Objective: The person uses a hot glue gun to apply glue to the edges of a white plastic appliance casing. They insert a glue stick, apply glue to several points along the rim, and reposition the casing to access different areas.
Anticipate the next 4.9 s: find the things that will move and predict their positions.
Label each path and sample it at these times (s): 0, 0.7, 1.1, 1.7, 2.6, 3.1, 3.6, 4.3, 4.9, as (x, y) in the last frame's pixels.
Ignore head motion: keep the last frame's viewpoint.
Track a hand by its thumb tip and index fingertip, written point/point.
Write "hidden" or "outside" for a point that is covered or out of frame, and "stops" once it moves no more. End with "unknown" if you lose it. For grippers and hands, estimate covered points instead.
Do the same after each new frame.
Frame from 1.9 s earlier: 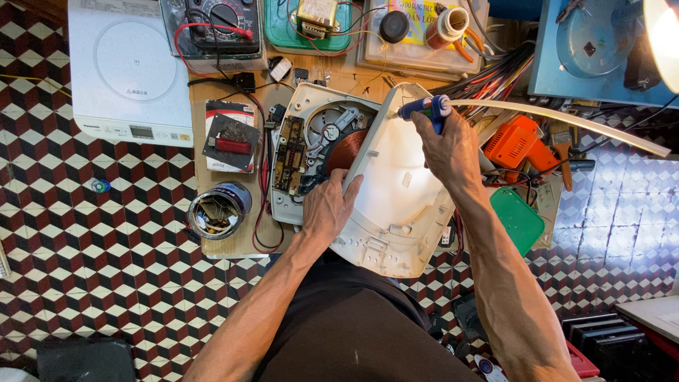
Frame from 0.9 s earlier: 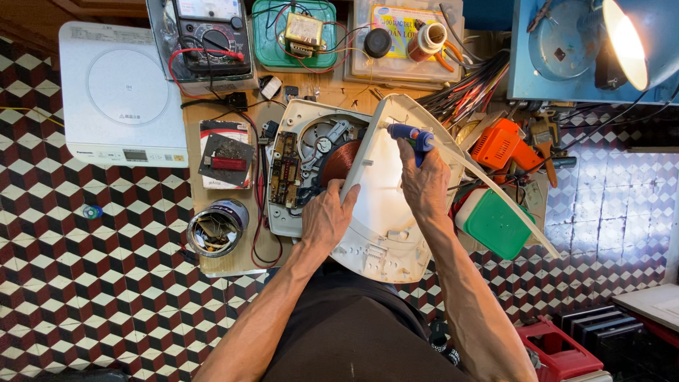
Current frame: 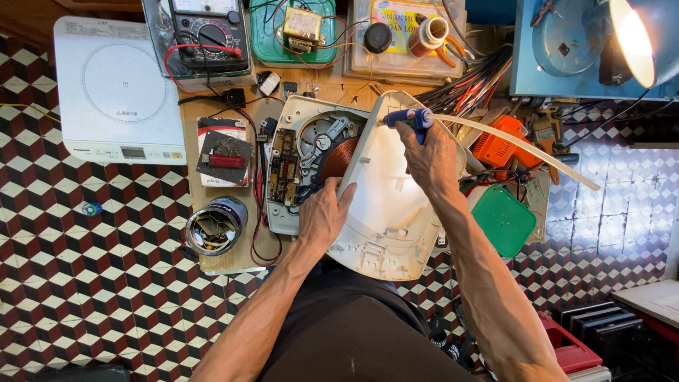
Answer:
blue hot glue gun: (412, 119) (427, 117) (418, 117) (417, 113) (417, 114) (436, 113) (434, 116) (433, 115) (428, 115)
left hand: (354, 187)/(343, 187) (330, 186)/(323, 183) (328, 186)/(319, 189) stops
right hand: (400, 124)/(406, 134) (426, 117)/(416, 129) (415, 118)/(411, 138) (412, 116)/(414, 139) (413, 118)/(416, 139) (434, 114)/(430, 142) (431, 117)/(430, 138) (428, 118)/(428, 139) (423, 118)/(422, 138)

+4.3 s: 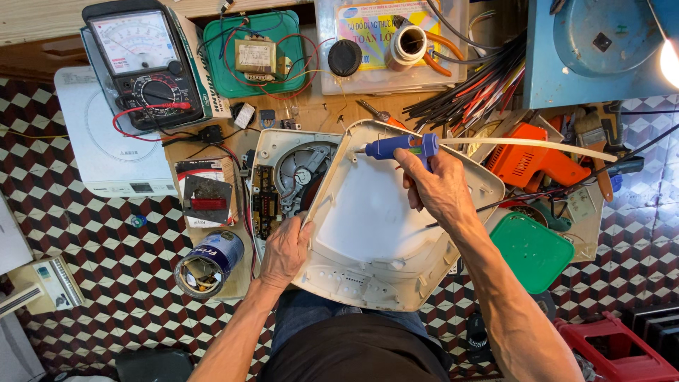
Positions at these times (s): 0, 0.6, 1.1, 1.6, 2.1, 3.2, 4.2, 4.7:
blue hot glue gun: (407, 146) (403, 145) (402, 145) (398, 145) (410, 184) (411, 155) stops
white plastic appliance casing cover: (388, 214) (387, 214) (385, 214) (380, 212) (387, 227) (400, 236) stops
left hand: (310, 225)/(305, 219) (310, 225)/(304, 221) (309, 225)/(303, 221) (309, 222)/(303, 221) (334, 219)/(327, 193) (352, 196)/(344, 202) (353, 194)/(345, 194) (352, 194)/(346, 197)
right hand: (399, 153)/(406, 172) (394, 152)/(400, 169) (394, 152)/(400, 169) (392, 155)/(395, 155) (394, 193)/(400, 185) (398, 165)/(406, 163) (396, 167)/(403, 167) (399, 162)/(409, 169)

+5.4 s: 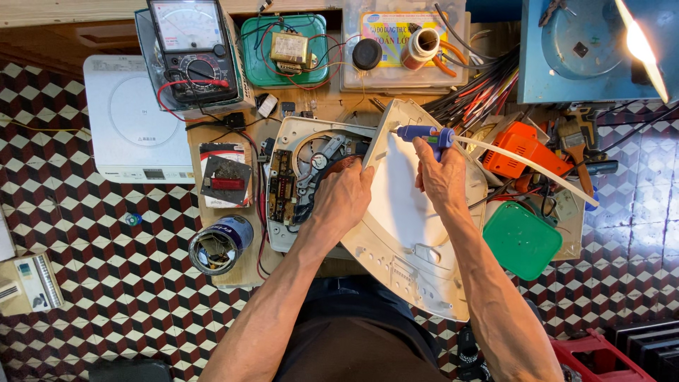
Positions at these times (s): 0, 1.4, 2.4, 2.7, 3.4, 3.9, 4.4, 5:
blue hot glue gun: (429, 136) (430, 134) (431, 132) (431, 125) (438, 114) (454, 150) (418, 171) (370, 182)
white plastic appliance casing cover: (414, 209) (415, 209) (415, 208) (412, 207) (403, 202) (399, 206) (377, 216) (368, 221)
left hand: (370, 169)/(359, 168) (370, 168)/(361, 176) (370, 168)/(360, 176) (370, 171)/(360, 176) (351, 188)/(345, 171) (337, 194)/(337, 176) (310, 205)/(301, 196) (280, 236)/(268, 210)
right hand: (418, 139)/(422, 156) (416, 138)/(423, 145) (416, 138)/(423, 141) (415, 134)/(423, 137) (426, 123)/(432, 134) (459, 148)/(443, 162) (409, 186)/(407, 185) (366, 201)/(379, 188)

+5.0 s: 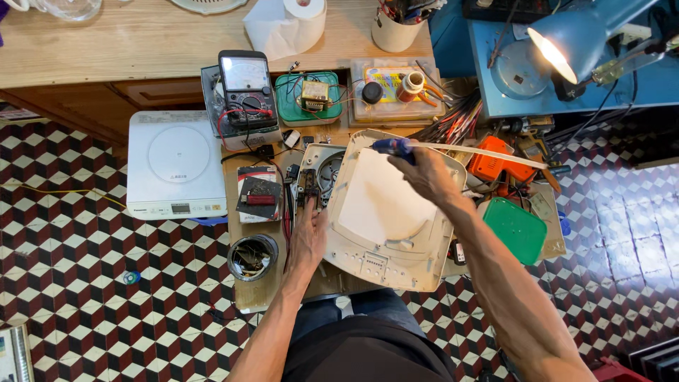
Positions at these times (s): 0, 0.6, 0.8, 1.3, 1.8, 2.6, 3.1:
blue hot glue gun: (395, 149) (655, 222) outside outside outside outside outside
white plastic appliance casing cover: (390, 210) (379, 182) stops
left hand: (324, 212)/(310, 199) (491, 231)/(492, 217) (579, 265)/(577, 245) (654, 304)/(631, 295) (675, 296)/(657, 289) outside outside
right hand: (394, 160)/(401, 155) (670, 230)/(639, 216) outside/(665, 236) outside outside outside outside

